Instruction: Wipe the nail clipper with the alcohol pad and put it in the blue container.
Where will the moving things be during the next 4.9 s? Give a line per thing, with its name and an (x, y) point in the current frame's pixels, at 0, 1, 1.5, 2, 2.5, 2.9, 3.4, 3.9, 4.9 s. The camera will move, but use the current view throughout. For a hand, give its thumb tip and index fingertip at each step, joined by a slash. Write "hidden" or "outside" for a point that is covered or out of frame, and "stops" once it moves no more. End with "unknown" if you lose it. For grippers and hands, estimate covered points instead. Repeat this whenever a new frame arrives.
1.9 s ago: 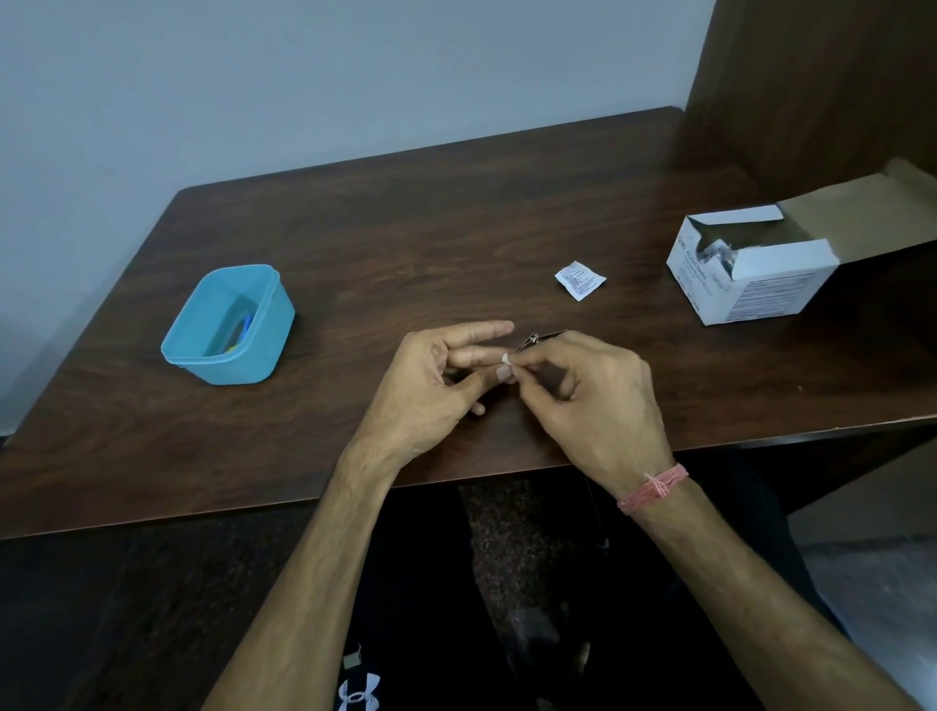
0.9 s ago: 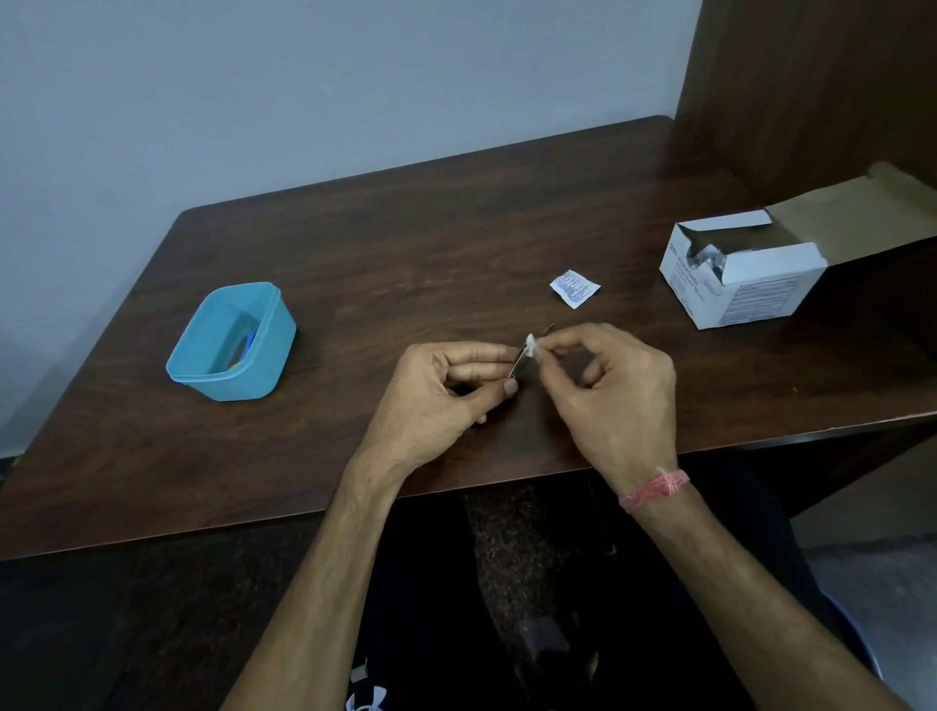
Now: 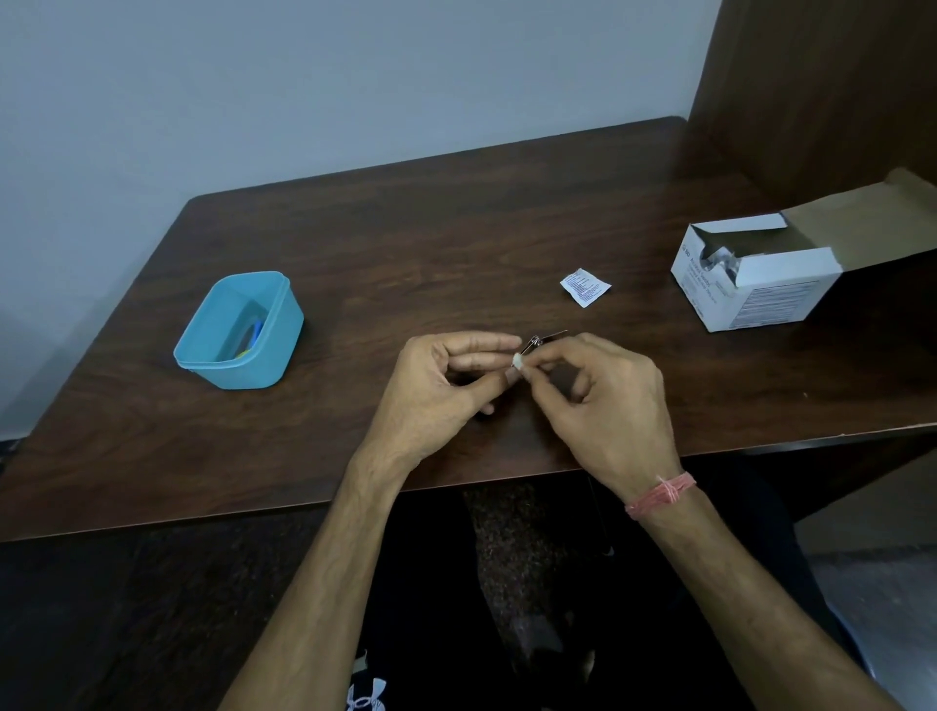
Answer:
small white alcohol pad: (518, 361) (519, 353) (514, 351) (521, 350) (513, 363) (510, 365) (513, 342) (503, 369) (515, 382)
right hand: (534, 371)/(532, 364) (536, 367)/(535, 357) (536, 359)/(534, 354) (539, 361)/(537, 355) (528, 369)/(526, 364) (526, 376)/(523, 370) (525, 349)/(528, 342) (520, 378)/(518, 371) (515, 379)/(532, 372)

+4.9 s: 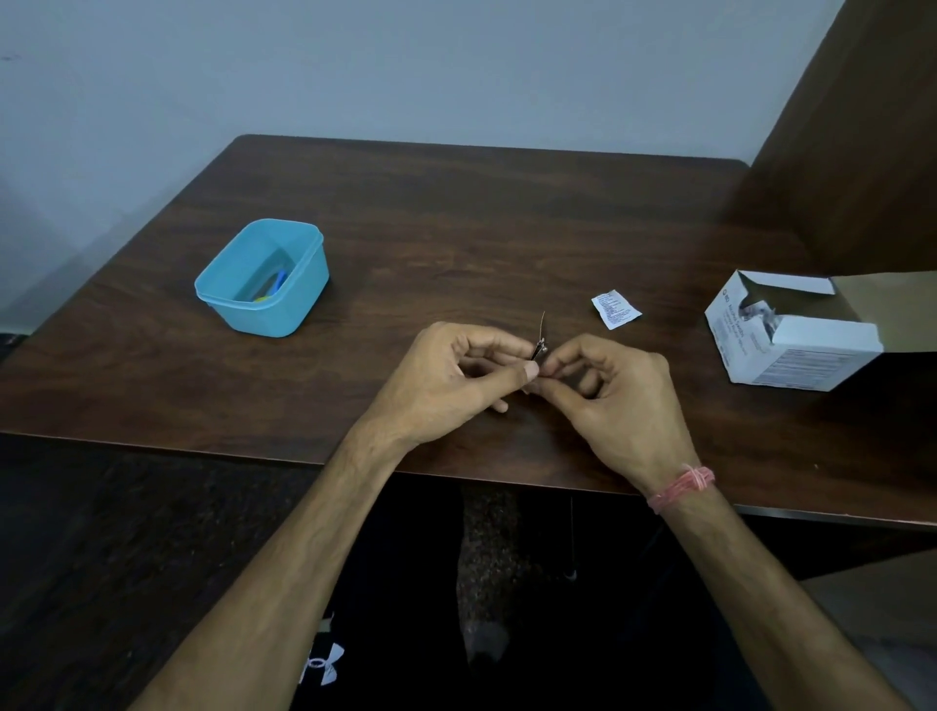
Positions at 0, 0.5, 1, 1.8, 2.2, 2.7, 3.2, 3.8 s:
small white alcohol pad: (529, 387) (532, 367) (533, 361) (525, 371) (522, 375) (530, 366) stops
left hand: (526, 371)/(533, 358) (525, 379)/(526, 349) (526, 392)/(543, 360) (522, 352)/(532, 358) (516, 354)/(526, 340) (526, 384)/(531, 348) (515, 377)/(529, 341) (511, 392)/(537, 355)
right hand: (529, 384)/(548, 381) (540, 376)/(546, 367) (541, 365)/(559, 363) (544, 379)/(542, 365) (537, 382)/(536, 367) (541, 372)/(541, 362) (536, 381)/(535, 370) (540, 374)/(540, 365)

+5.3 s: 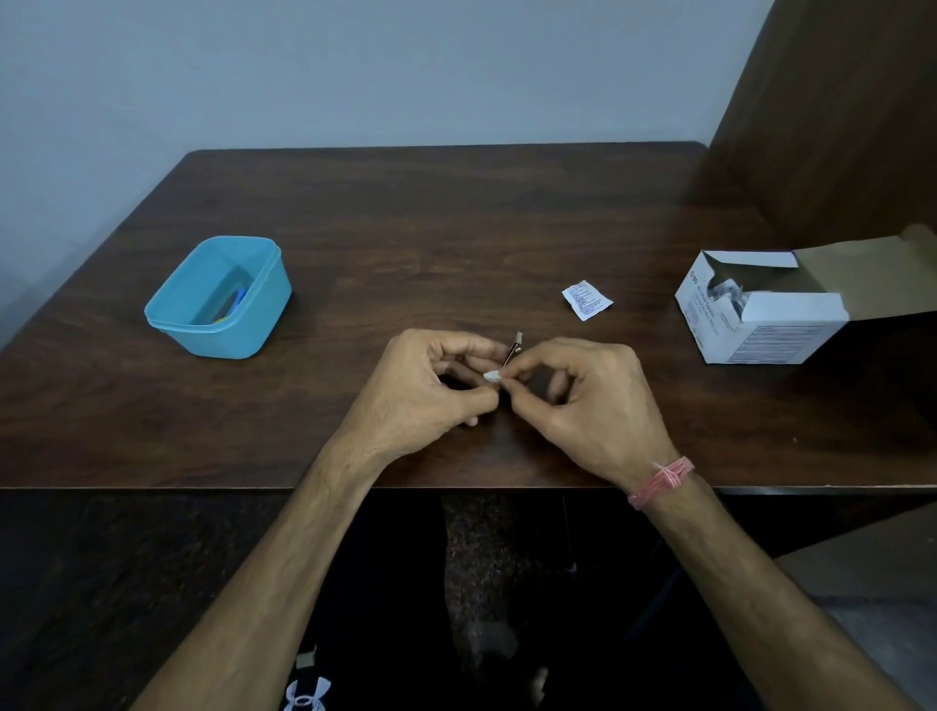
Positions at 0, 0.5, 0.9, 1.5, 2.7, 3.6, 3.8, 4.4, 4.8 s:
small white alcohol pad: (492, 377) (509, 349) (505, 357) (509, 352) (500, 360) (525, 339) (522, 337) (536, 333) (565, 311)
left hand: (486, 397)/(509, 358) (488, 396)/(513, 363) (488, 395)/(511, 361) (487, 395)/(511, 360) (489, 366)/(512, 358) (495, 371)/(512, 346) stops
right hand: (512, 387)/(508, 379) (530, 361)/(525, 350) (524, 365)/(521, 357) (524, 362)/(525, 356) (514, 379)/(516, 375) (540, 346)/(540, 341) (540, 345)/(539, 336) (549, 338)/(548, 327) (575, 320)/(577, 314)

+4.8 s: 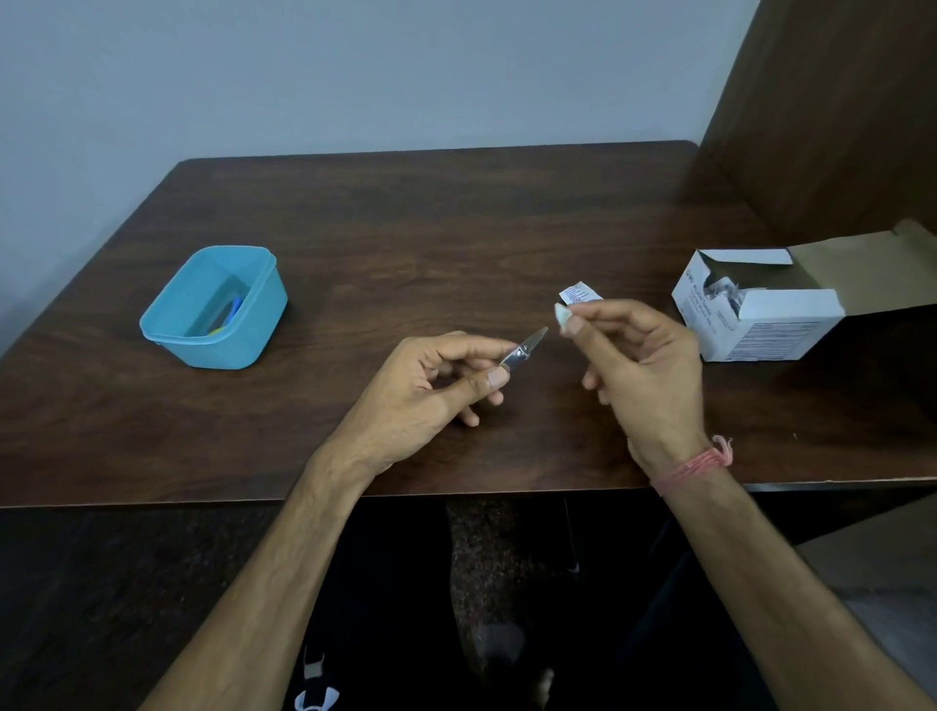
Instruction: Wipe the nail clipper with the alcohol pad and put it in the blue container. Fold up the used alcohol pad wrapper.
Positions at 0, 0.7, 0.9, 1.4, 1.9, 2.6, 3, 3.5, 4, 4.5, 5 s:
metal nail clipper: (517, 355) (517, 345) (524, 347) (509, 360) (507, 342) (179, 244) hidden hidden hidden hidden hidden
small white alcohol pad: (562, 314) (531, 337) (528, 339) (513, 349) (534, 328) (418, 351) (424, 357) (425, 349) (479, 334) (511, 327) (517, 333)
left hand: (494, 377)/(512, 355) (490, 356)/(499, 348) (494, 360)/(504, 359) (512, 383)/(517, 367) (489, 355)/(496, 340) (172, 248)/(171, 250) (216, 312)/(208, 313) (225, 264)/(226, 245) (474, 336)/(479, 319) (507, 332)/(498, 313) (517, 349)/(518, 310)
right hand: (573, 323)/(575, 317) (543, 348)/(545, 342) (541, 350)/(540, 343) (524, 366)/(526, 358) (542, 344)/(549, 340) (426, 360)/(429, 358) (432, 370)/(434, 365) (435, 361)/(438, 357) (495, 341)/(494, 340) (519, 338)/(515, 319) (533, 342)/(532, 339)

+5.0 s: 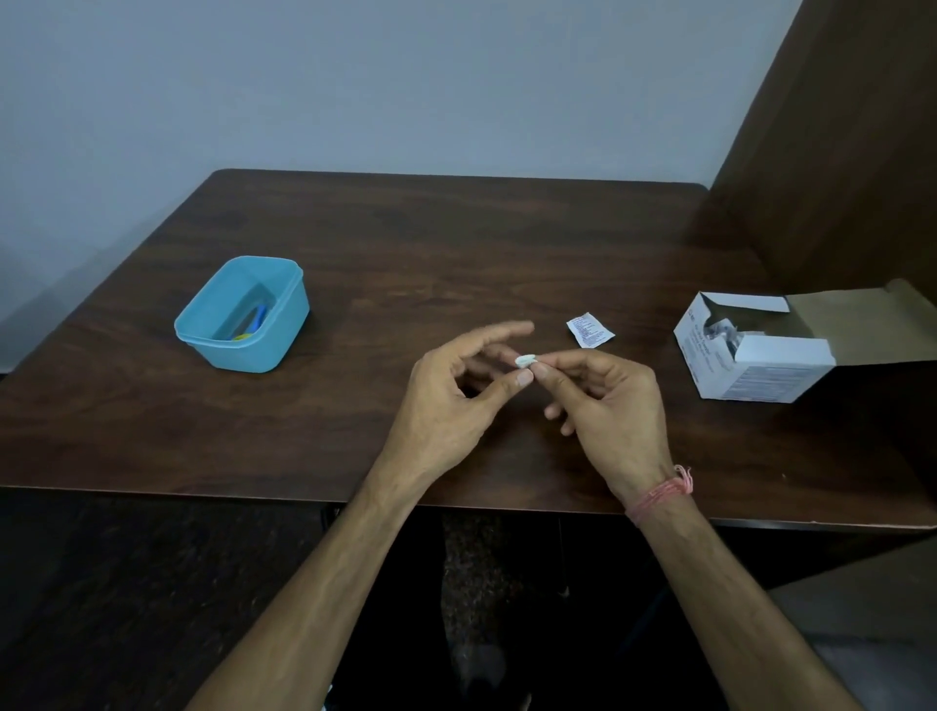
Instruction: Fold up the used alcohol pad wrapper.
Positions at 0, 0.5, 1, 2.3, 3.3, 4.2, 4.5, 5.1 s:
small white alcohol pad: (526, 361) (535, 365) (535, 372) (607, 348) (536, 364) (562, 369) (559, 364) (557, 373)
white printed pad wrapper: (590, 330) (590, 330) (590, 330) (594, 330) (532, 371) (530, 369) (525, 368) (523, 376)
left hand: (525, 376)/(528, 339) (526, 370)/(521, 377) (530, 373)/(533, 370) (592, 333)/(576, 330) (509, 374)/(527, 369) (516, 359)/(517, 336) (514, 366)/(508, 358) (519, 371)/(511, 368)
right hand: (540, 370)/(540, 366) (551, 366)/(549, 368) (550, 372)/(552, 377) (609, 346)/(610, 337) (540, 362)/(554, 358) (547, 371)/(565, 354) (543, 370)/(560, 363) (536, 373)/(556, 363)

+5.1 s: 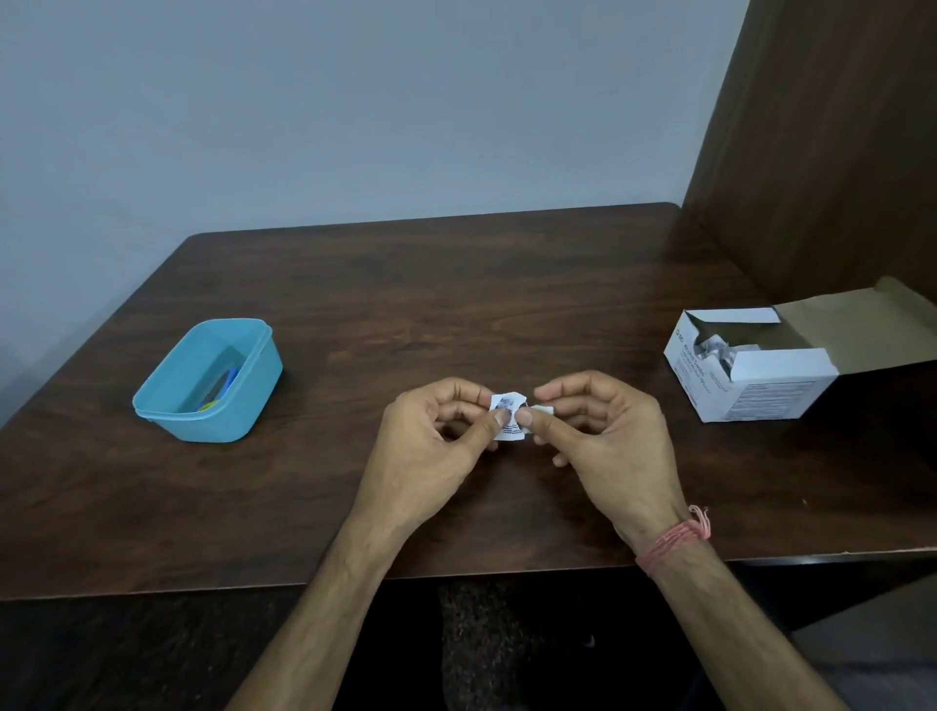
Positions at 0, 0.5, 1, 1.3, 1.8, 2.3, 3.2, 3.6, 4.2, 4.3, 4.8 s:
left hand: (503, 412)/(494, 409) (509, 415)/(507, 404) (500, 409)/(491, 399) (503, 409)/(497, 399) (502, 418)/(502, 411) (505, 417)/(505, 413) (509, 417)/(511, 407) (505, 421)/(507, 407) (502, 411)/(502, 401) (503, 408)/(501, 400) (505, 420)/(461, 397)
right hand: (521, 412)/(541, 399) (531, 415)/(531, 386) (519, 410)/(528, 408) (528, 406)/(530, 398) (526, 414)/(535, 411) (531, 412)/(525, 402) (528, 416)/(526, 410) (531, 422)/(544, 418) (534, 408)/(533, 405) (531, 401)/(526, 397) (529, 412)/(539, 379)

